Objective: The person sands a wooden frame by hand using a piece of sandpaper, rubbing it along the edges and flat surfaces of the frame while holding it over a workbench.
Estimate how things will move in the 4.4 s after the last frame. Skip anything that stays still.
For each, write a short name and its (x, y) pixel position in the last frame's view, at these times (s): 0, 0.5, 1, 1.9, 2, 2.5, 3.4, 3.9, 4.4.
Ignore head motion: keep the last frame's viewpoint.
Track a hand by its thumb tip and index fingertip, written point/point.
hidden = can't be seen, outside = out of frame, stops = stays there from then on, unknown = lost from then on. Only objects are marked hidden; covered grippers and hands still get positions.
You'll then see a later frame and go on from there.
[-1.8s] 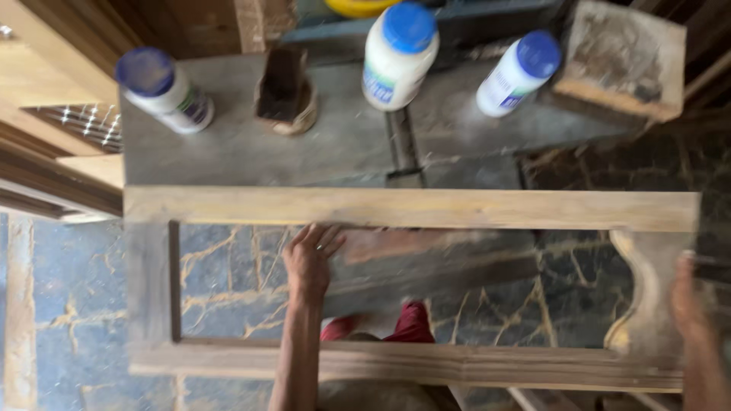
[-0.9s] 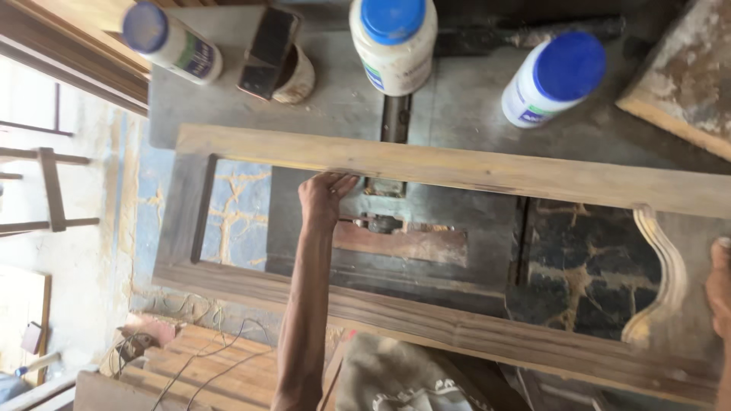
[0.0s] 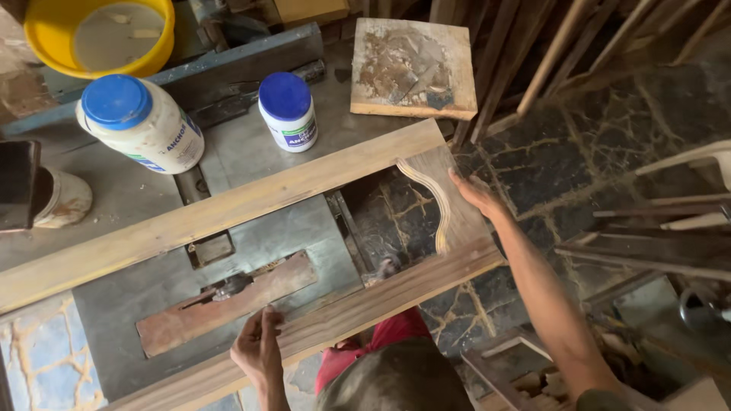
rectangular wooden frame with a curved end panel: (320, 326) (377, 313) (377, 313) (377, 313) (377, 313) (377, 313) (367, 353) (355, 343) (344, 361)
small flat putty scraper: hidden (451, 116) (468, 98) (427, 105) (429, 99) (448, 179) (439, 175) (447, 166) (424, 178)
left hand: (267, 311)/(269, 309) (394, 251)/(379, 246) (443, 204)/(428, 202) (475, 146)/(447, 153) (482, 148)/(451, 156) (446, 291)/(432, 316) (428, 334)/(408, 340) (353, 384)/outside (267, 334)/(227, 384)
right hand: (453, 171)/(459, 174) (436, 120)/(459, 117) (469, 102)/(462, 101) (427, 103)/(425, 105) (433, 99)/(430, 102) (450, 173)/(448, 176) (443, 176)/(438, 176) (460, 170)/(449, 169) (435, 179)/(428, 175)

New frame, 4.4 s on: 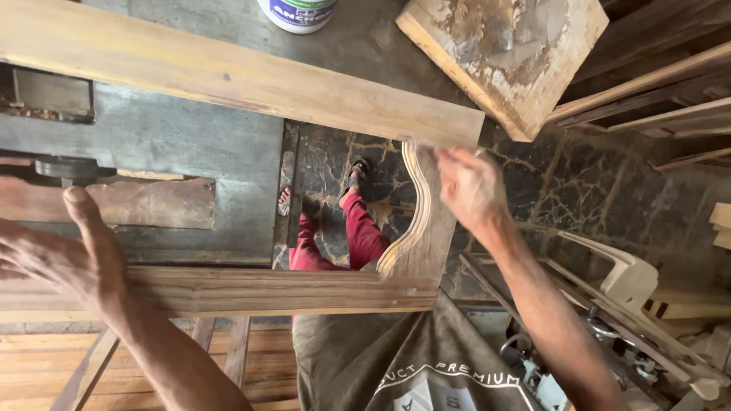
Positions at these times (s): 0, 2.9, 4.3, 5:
rectangular wooden frame with a curved end panel: (171, 291) (201, 299) (124, 218) (138, 206)
small flat putty scraper: (429, 154) (443, 180) (366, 263) (360, 278)
left hand: (74, 193)/outside (35, 210)/outside outside outside
right hand: (440, 166)/(437, 155) (462, 181)/(457, 177) (372, 281)/(373, 279) (376, 297)/(366, 286)

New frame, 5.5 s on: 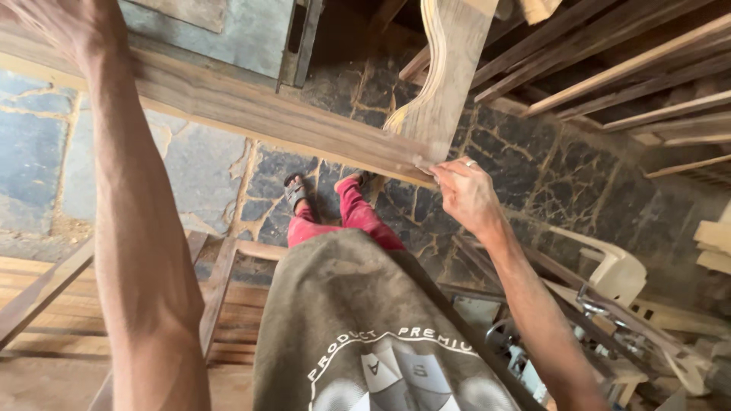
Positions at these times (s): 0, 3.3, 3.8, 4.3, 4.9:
rectangular wooden frame with a curved end panel: (206, 96) hidden (232, 106) stops
small flat putty scraper: (426, 167) (451, 140) (424, 215) (481, 190) (525, 146)
right hand: (444, 173)/(435, 162) (448, 161)/(445, 148) (438, 220)/(434, 209) (491, 194)/(482, 191) (535, 151)/(535, 145)

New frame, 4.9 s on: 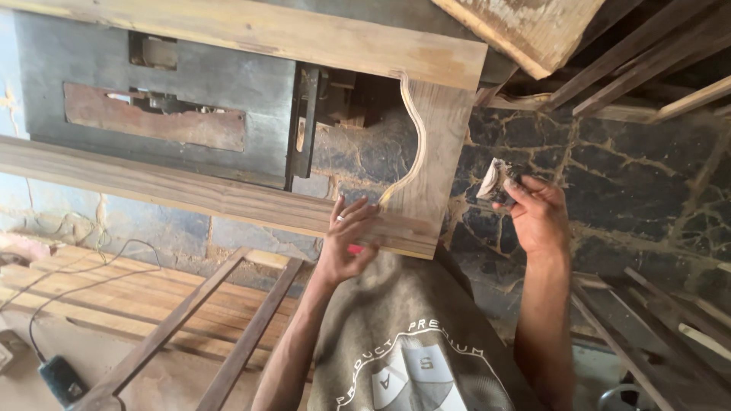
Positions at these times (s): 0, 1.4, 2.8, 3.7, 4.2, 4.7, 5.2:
rectangular wooden frame with a curved end panel: (177, 192) (177, 192) (181, 188) (196, 192) (198, 179) stops
small flat putty scraper: (498, 183) (258, 245) (216, 219) (237, 206) (184, 239) (105, 243) (65, 241)
left hand: (375, 241)/(376, 213) (176, 223)/(158, 193) (149, 209)/(158, 176) (153, 208)/(148, 154) (132, 218)/(131, 176) (14, 188)/outside outside
right hand: (513, 187)/(508, 180) (265, 250)/(261, 240) (210, 234)/(210, 221) (233, 227)/(233, 213) (179, 257)/(184, 247) (102, 254)/(108, 246) (64, 245)/(71, 238)

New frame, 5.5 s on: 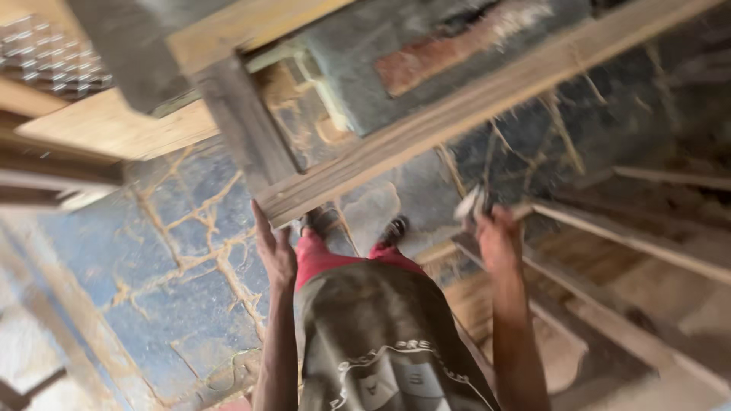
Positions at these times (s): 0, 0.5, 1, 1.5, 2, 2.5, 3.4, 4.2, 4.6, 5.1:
rectangular wooden frame with a curved end panel: (485, 97) (457, 104) (475, 99) (461, 98) (441, 107) (441, 107) (441, 107) (430, 85) (433, 93) (411, 110)
small flat putty scraper: (473, 205) (504, 94) (541, 73) (499, 114) (421, 180) (294, 198) (322, 193) (298, 202) (308, 179) (309, 187)
left hand: (286, 227)/(253, 202) (272, 221)/(258, 202) (274, 217)/(259, 199) (270, 217)/(264, 199) (267, 206)/(282, 209) (241, 202)/(254, 210) (227, 208)/(238, 205) (243, 177)/(291, 173) (241, 183)/(289, 177) (231, 189)/(289, 176)
right hand: (478, 211)/(480, 205) (505, 99)/(505, 96) (547, 76)/(549, 70) (518, 116)/(519, 122) (428, 183)/(426, 184) (312, 202)/(294, 186) (335, 190)/(322, 185) (312, 218)/(298, 193) (328, 181)/(308, 172) (324, 189)/(312, 180)

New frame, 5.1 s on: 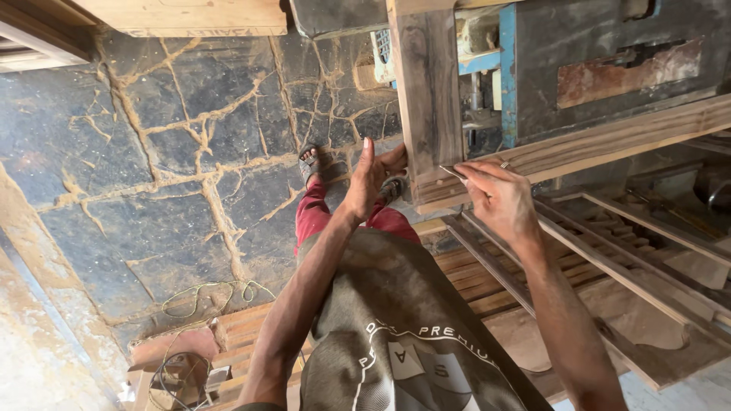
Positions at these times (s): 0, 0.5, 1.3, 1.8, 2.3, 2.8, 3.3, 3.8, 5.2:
rectangular wooden frame with a curved end panel: (600, 146) (599, 154) (603, 143) (594, 148) (626, 143) (625, 137) (658, 152) (680, 130) (654, 106)
small flat putty scraper: (453, 174) (438, 172) (457, 201) (435, 200) (480, 168) (438, 137) (451, 162) (473, 21) outside
left hand: (364, 140)/(408, 143) (355, 138)/(410, 146) (351, 138)/(401, 145) (347, 140)/(400, 148) (379, 145)/(393, 142) (370, 169)/(389, 160) (386, 195)/(427, 162) (383, 168)/(407, 152) (393, 109)/(432, 114)
right hand: (472, 183)/(462, 168) (450, 179)/(445, 165) (461, 208)/(461, 199) (440, 212)/(437, 206) (482, 177)/(480, 167) (457, 147)/(439, 144) (463, 159)/(449, 161) (483, 37)/(487, 47) outside

